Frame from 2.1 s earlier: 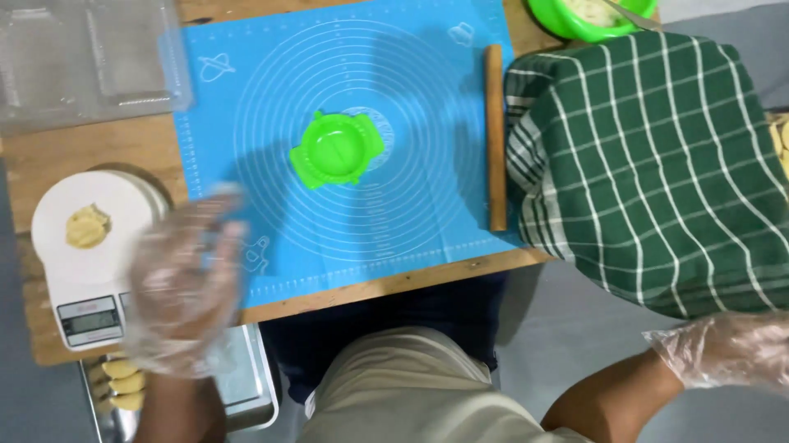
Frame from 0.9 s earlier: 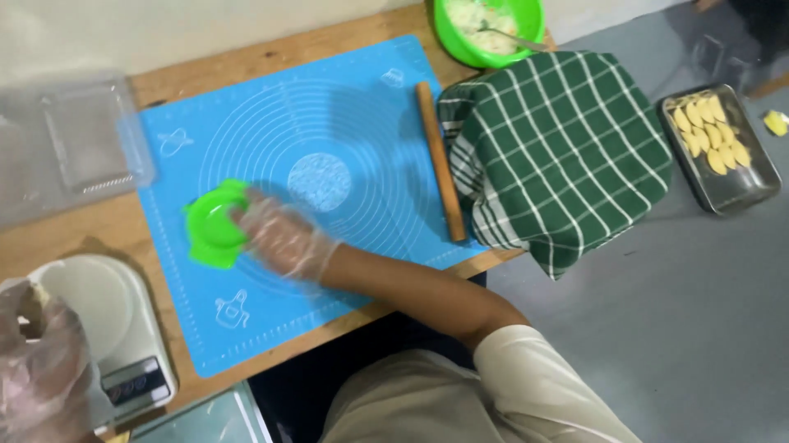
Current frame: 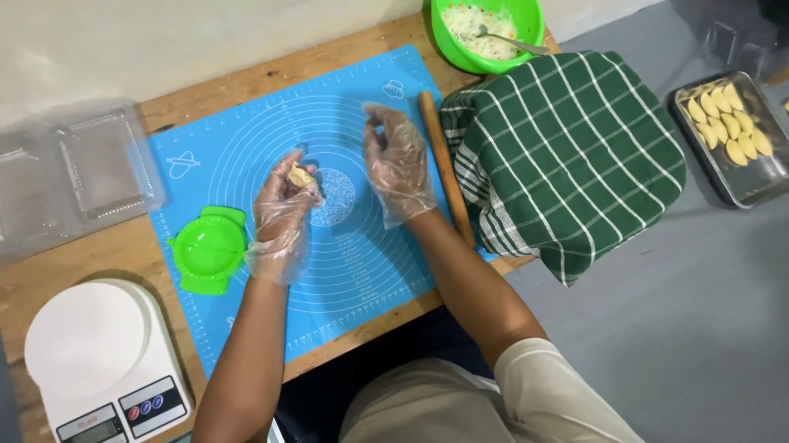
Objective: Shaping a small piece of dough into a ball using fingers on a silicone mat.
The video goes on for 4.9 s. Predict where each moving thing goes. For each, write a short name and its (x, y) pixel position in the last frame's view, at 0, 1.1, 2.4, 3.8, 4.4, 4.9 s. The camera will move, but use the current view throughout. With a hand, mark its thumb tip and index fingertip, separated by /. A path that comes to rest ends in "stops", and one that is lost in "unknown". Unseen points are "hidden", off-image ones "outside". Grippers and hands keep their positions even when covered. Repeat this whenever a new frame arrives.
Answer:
small piece of yellow dough: (301, 177) (305, 174) (286, 184) (273, 190) stops
left hand: (318, 183)/(298, 153) (306, 185)/(295, 165) (294, 180)/(290, 175) (299, 180)/(291, 170) (300, 180)/(292, 171) (295, 180)/(285, 168)
right hand: (364, 130)/(358, 112) (309, 174)/(310, 162) (298, 185)/(289, 169) (291, 182)/(295, 172) (277, 199)/(284, 173) (292, 189)/(287, 174)

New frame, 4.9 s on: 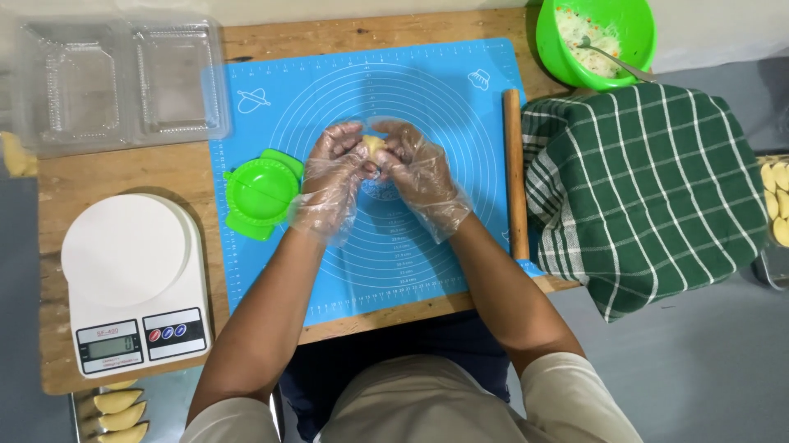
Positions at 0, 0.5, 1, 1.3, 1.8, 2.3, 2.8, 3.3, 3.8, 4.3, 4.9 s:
left hand: (367, 145)/(360, 130) (372, 145)/(369, 134) (369, 148)/(367, 144) (368, 145)/(365, 134) (364, 140)/(366, 134) (374, 148)/(373, 138) (368, 147)/(368, 138) (374, 146)/(373, 137) (368, 149)/(365, 150) (365, 144)/(366, 136) (368, 147)/(370, 139)
right hand: (369, 152)/(369, 135) (372, 151)/(374, 137) (376, 150)/(380, 147) (351, 160)/(368, 151) (361, 160)/(364, 132) (378, 146)/(381, 140) (380, 145)/(379, 137) (380, 148)/(380, 142) (365, 164)/(367, 148) (362, 160)/(373, 140) (370, 157)/(376, 146)

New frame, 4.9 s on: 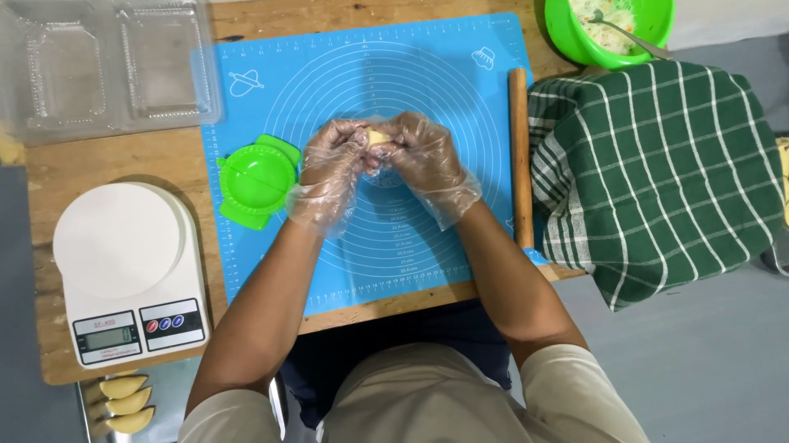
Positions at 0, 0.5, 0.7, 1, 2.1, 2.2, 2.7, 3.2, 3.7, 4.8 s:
right hand: (367, 144)/(373, 132) (371, 143)/(372, 127) (377, 138)/(383, 131) (359, 149)/(361, 132) (364, 143)/(380, 125) (369, 144)/(377, 122) (357, 146)/(368, 119) (363, 142)/(364, 131) (370, 135)/(378, 120) (379, 135)/(383, 113)

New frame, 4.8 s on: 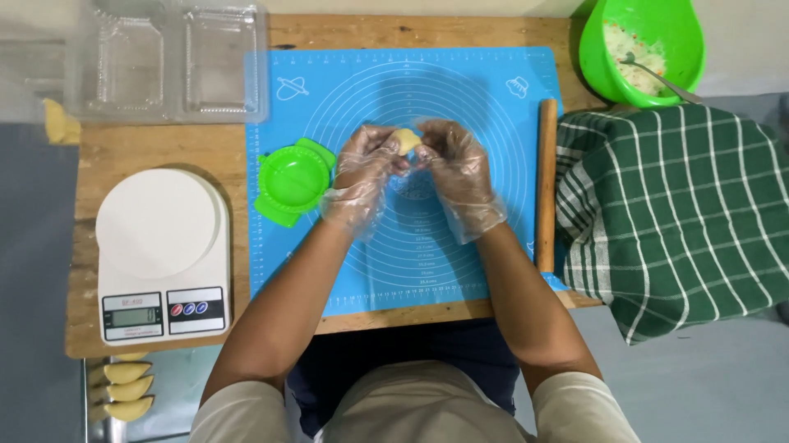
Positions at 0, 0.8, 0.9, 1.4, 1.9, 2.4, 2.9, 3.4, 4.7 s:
left hand: (400, 137)/(398, 129) (406, 147)/(406, 137) (409, 148)/(408, 137) (405, 144)/(411, 137) (418, 151)/(413, 135) (420, 150)/(409, 131) (406, 142)/(400, 134) (405, 142)/(397, 129) (405, 144)/(409, 143)
right hand: (412, 147)/(418, 126) (403, 145)/(409, 132) (414, 142)/(416, 136) (409, 149)/(417, 136) (417, 140)/(422, 143) (414, 138)/(421, 143) (400, 153)/(408, 138) (395, 157)/(403, 141) (404, 152)/(413, 147)

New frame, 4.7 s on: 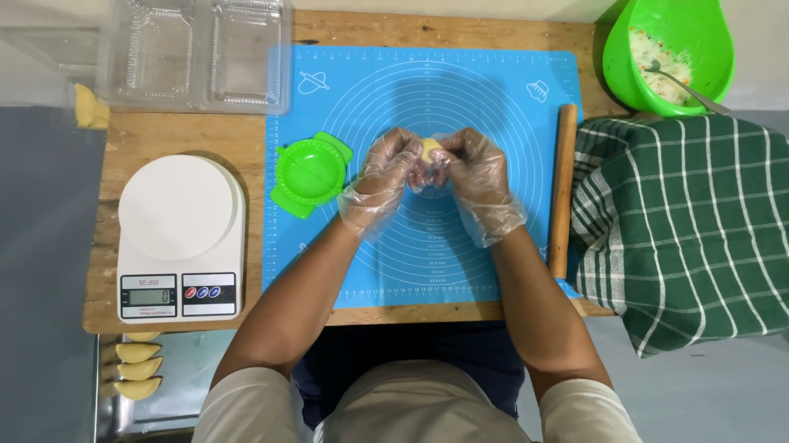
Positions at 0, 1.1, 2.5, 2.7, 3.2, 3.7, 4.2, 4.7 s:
right hand: (423, 151)/(431, 146) (425, 147)/(431, 140) (425, 148)/(432, 141) (432, 145)/(437, 143) (432, 150)/(434, 148) (439, 142)/(437, 140) (426, 151)/(432, 144) (430, 150)/(439, 146)

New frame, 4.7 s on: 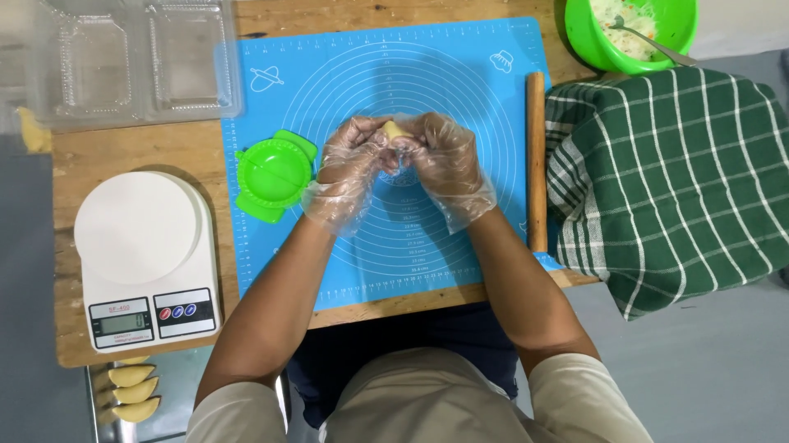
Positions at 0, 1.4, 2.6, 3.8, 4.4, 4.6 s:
right hand: (392, 135)/(401, 130) (399, 133)/(392, 121) (388, 134)/(387, 123) (377, 147)/(391, 117) (377, 153)/(382, 120) (394, 138)/(399, 133)

